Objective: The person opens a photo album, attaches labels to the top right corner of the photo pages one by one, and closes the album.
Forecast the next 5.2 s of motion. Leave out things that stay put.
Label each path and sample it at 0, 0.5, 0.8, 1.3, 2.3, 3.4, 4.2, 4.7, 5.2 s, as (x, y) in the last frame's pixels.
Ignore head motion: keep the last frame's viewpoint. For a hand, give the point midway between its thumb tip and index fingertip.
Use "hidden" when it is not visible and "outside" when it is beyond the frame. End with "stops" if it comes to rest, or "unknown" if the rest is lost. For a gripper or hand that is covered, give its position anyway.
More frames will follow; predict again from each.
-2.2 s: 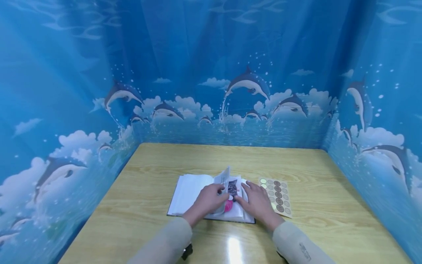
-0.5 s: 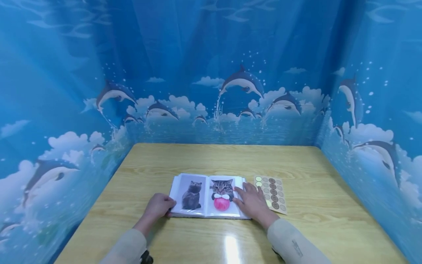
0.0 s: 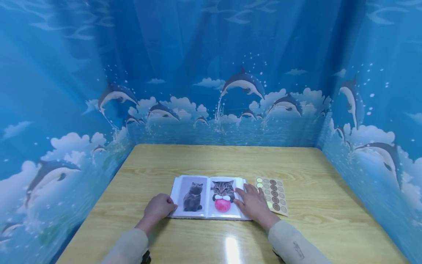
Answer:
sheet of round stickers: (272, 195) (272, 195) (271, 195) (270, 195) (265, 185) (262, 175) (261, 175) (255, 176) (253, 182)
left hand: (172, 208) (185, 196) (208, 189) (246, 191) (261, 191) (253, 182) (256, 186) stops
right hand: (235, 196) (241, 191) (258, 186) (280, 192) (273, 191) (275, 180) (274, 180) (257, 184) (256, 185)

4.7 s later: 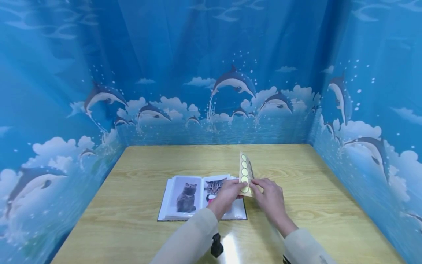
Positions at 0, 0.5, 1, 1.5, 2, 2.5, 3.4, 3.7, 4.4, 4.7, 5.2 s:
sheet of round stickers: (247, 175) (245, 181) (245, 180) (248, 179) (252, 180) (258, 192) (259, 198) stops
round gold sticker: hidden hidden hidden hidden (261, 183) (269, 180) (256, 183) (250, 182) (218, 177) (210, 177) (202, 176)
left hand: (247, 185) (248, 186) (249, 187) (248, 187) (248, 190) (251, 196) (216, 190) (195, 193) (181, 201) (179, 203) (179, 204)
right hand: (250, 183) (249, 184) (251, 185) (254, 184) (261, 183) (268, 181) (257, 185) (251, 184) (219, 176) (211, 176) (203, 176)

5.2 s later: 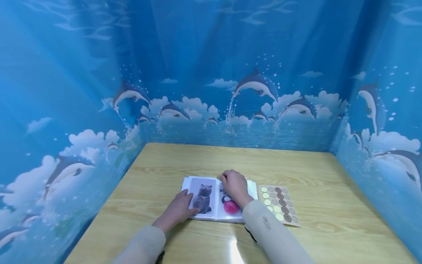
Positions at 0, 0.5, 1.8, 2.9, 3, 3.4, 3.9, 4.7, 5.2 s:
right hand: (220, 177) (215, 176) (207, 190) stops

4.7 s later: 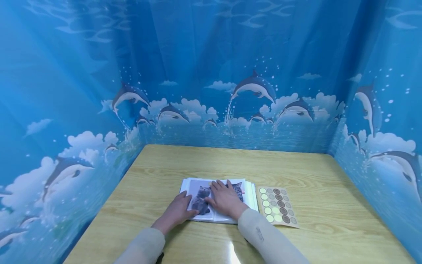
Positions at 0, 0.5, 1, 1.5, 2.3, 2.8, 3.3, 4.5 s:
right hand: (207, 192) (205, 189) (202, 191) (206, 191) (211, 194) (224, 194) (249, 189) (292, 201)

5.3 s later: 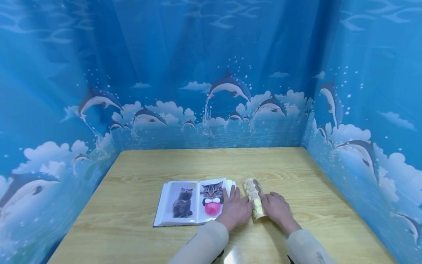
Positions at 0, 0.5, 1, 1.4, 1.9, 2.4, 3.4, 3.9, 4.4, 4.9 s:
sheet of round stickers: (255, 198) (254, 184) (255, 186) (256, 185) (255, 185) (256, 187) (254, 190) (250, 189) (256, 195) (262, 201)
left hand: (250, 198) (249, 184) (241, 183) (242, 182) (249, 184) (249, 185) (245, 186) (240, 184) (236, 180) (235, 180)
right hand: (263, 195) (260, 183) (255, 184) (254, 185) (251, 185) (250, 186) (248, 188) (251, 188) unknown

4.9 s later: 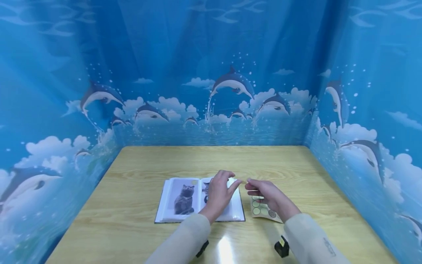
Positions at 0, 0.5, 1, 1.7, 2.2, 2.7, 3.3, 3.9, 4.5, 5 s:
round gold sticker: (244, 182) (244, 182) (238, 181) (225, 178) (223, 179) (222, 180) (222, 181) hidden hidden hidden
left hand: (238, 179) (235, 185) (212, 203) (212, 209) stops
right hand: (246, 184) (246, 183) (242, 181) (228, 177) (226, 178) (226, 182) (223, 179) (218, 187) stops

